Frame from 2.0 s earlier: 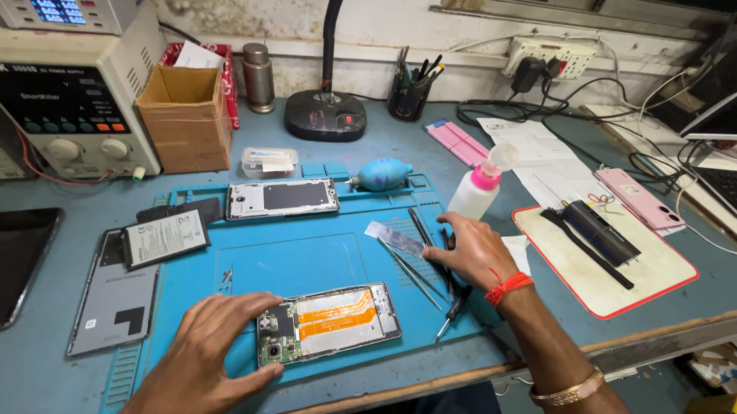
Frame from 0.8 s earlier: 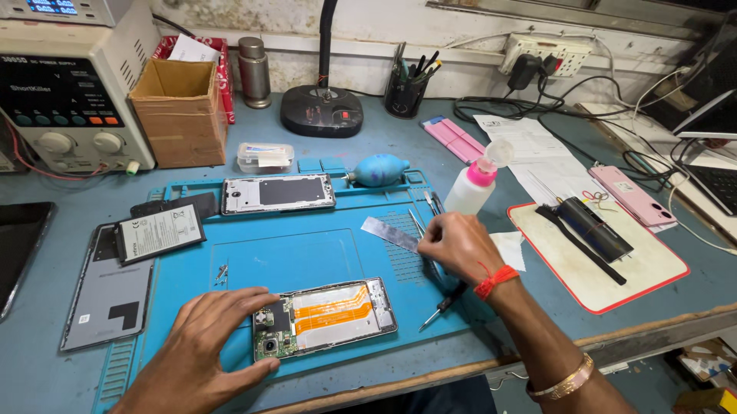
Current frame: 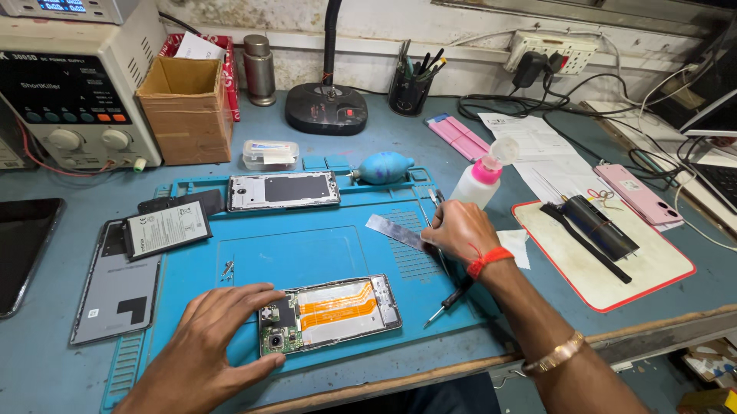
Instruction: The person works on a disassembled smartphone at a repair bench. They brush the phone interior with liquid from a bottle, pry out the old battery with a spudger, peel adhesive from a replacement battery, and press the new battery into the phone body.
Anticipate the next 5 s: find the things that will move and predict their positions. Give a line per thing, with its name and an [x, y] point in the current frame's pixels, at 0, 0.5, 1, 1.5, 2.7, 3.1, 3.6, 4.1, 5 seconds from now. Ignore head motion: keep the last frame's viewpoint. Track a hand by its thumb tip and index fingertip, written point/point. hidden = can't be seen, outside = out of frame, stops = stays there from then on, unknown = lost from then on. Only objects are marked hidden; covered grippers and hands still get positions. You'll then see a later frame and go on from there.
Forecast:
flat shiny strip: [396, 231] [399, 234] [390, 228] [399, 237] [477, 242] [477, 242] [477, 242] [477, 242] [496, 210]
metal tweezers: [425, 214] hidden hidden hidden [440, 229] stops
white mat with red border: [602, 254] [602, 254] [602, 254] [602, 254] [608, 250] [585, 262] [574, 266] stops
black cylindrical pack: [599, 227] [599, 227] [599, 227] [599, 227] [599, 227] [580, 234] [569, 242] stops
black cleaning brush: [586, 244] [586, 244] [586, 244] [586, 244] [586, 244] [529, 215] [554, 267] stops
small white wipe: [515, 246] [515, 246] [515, 246] [515, 246] [515, 246] [515, 246] [515, 246] [502, 238] [510, 234]
right hand: [425, 237]/[441, 231] [419, 227]/[431, 211] [403, 243]/[417, 235] [405, 241]/[416, 227] [543, 257]/[553, 252] [514, 258]/[523, 254] [496, 253]/[499, 241] [498, 231]/[506, 224] [496, 206]/[496, 211]

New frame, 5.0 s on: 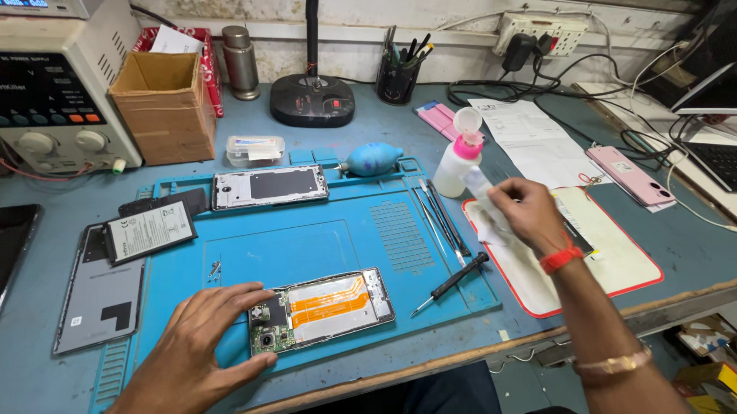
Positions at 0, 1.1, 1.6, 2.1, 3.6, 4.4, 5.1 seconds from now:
black precision screwdriver: [451, 282] [457, 266] [440, 256] [405, 275] [397, 273] [400, 275] [397, 285]
flat shiny strip: [488, 198] [496, 235] stops
left hand: [271, 362]/[266, 294] [274, 360]/[268, 291] [310, 348]/[303, 273] [357, 343]/[357, 264] [353, 345]/[355, 270] stops
right hand: [488, 193]/[489, 198] [481, 269]/[473, 255] [443, 257]/[448, 236] [410, 282]/[420, 221] [392, 298]/[390, 237] stops

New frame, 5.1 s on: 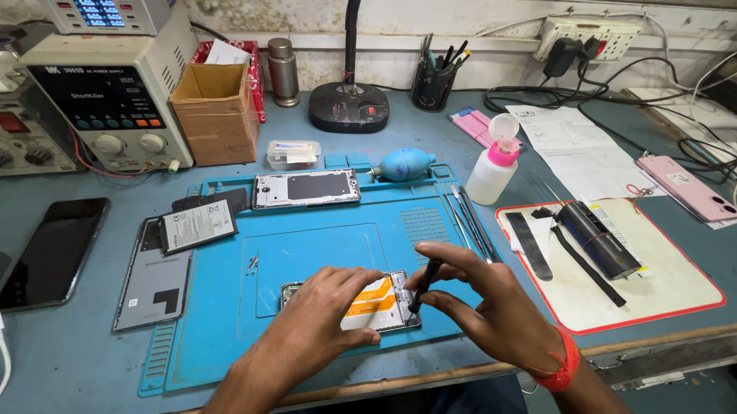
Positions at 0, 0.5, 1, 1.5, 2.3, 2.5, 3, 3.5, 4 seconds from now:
right hand: [425, 303]/[422, 242] [423, 307]/[418, 246] [414, 315]/[412, 254] [418, 307]/[420, 243] [419, 299]/[423, 241] [418, 311]/[412, 255] stops

